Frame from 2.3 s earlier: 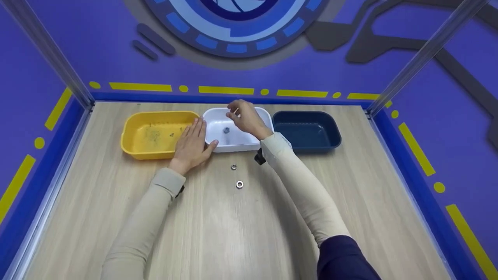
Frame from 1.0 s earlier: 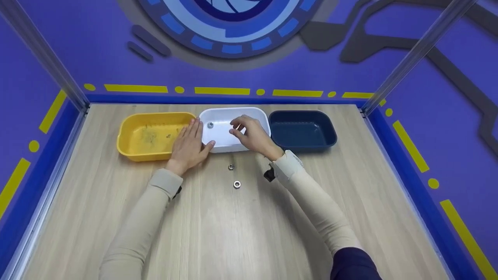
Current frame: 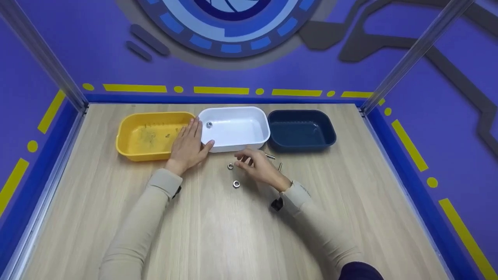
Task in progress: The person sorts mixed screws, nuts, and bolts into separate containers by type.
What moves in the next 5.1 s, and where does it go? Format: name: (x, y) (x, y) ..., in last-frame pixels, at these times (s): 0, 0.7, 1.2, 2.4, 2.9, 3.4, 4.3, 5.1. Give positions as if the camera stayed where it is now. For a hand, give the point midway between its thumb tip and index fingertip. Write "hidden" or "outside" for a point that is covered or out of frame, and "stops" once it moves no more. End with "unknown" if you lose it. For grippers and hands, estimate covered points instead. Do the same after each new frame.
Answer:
silver hex nut: (236, 184) (236, 184) (236, 184) (236, 170) (238, 145) (234, 129) (231, 114) (216, 130)
right hand: (238, 163) (238, 182) (237, 188) (238, 174) (239, 150) (235, 133) (232, 118) (232, 118)

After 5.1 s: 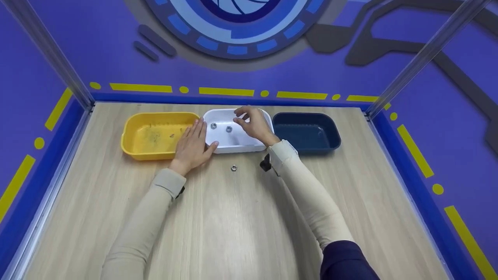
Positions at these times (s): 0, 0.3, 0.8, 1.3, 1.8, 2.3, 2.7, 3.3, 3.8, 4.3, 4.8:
right hand: (237, 120) (237, 122) (238, 129) (240, 140) (239, 150) (238, 161) (237, 168) (236, 172) (236, 172) (236, 173) (239, 167)

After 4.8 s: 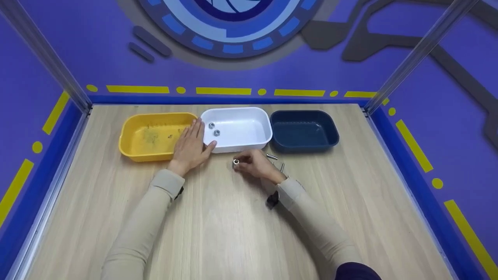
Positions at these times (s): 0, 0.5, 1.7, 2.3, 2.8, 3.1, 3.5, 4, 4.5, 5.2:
silver hex nut: (236, 162) (237, 157) (236, 125) (234, 118) (233, 124) stops
right hand: (237, 167) (240, 161) (237, 129) (236, 123) (236, 120) (237, 120) (247, 120) (268, 128) (292, 128) (318, 136)

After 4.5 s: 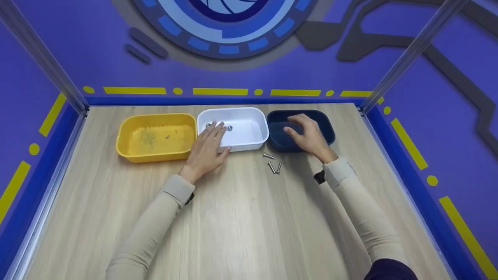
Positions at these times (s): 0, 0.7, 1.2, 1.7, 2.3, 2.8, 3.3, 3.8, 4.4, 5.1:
silver bolt: (271, 167) (271, 167) (271, 167) (271, 167) (272, 169) (272, 171) (272, 171) (275, 165) (283, 154) (290, 141)
left hand: (231, 139) (260, 154) (270, 165) (272, 165) (274, 168) (274, 172) (273, 172) (274, 165) (281, 156) (290, 144)
right hand: (289, 127) (314, 135) (324, 136) (324, 137) unknown

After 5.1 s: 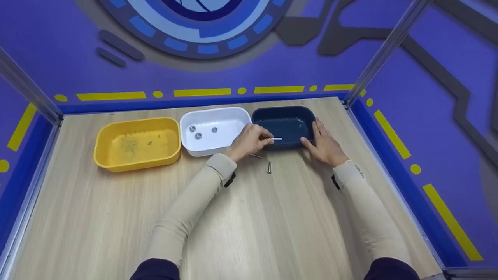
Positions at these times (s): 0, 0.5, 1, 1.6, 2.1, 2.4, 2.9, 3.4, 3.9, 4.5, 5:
silver bolt: (275, 139) (280, 126) (282, 120) (281, 123) hidden hidden hidden hidden (259, 131) stops
left hand: (276, 143) (281, 130) (284, 124) (283, 125) (282, 125) (280, 127) (275, 134) (270, 142) (266, 148) (261, 157) (256, 161)

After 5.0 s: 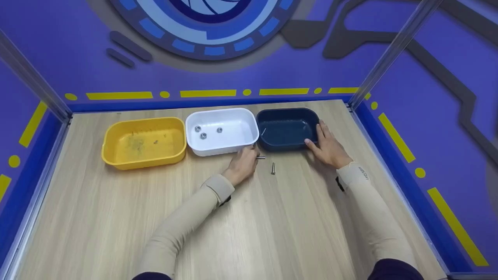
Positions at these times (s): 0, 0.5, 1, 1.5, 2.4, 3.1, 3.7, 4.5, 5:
silver bolt: (261, 158) (260, 160) (261, 160) (264, 156) (277, 140) (282, 126) (288, 115) hidden hidden
left hand: (260, 162) (261, 165) (261, 164) (266, 161) (278, 143) (284, 130) (289, 118) (289, 119) (290, 127)

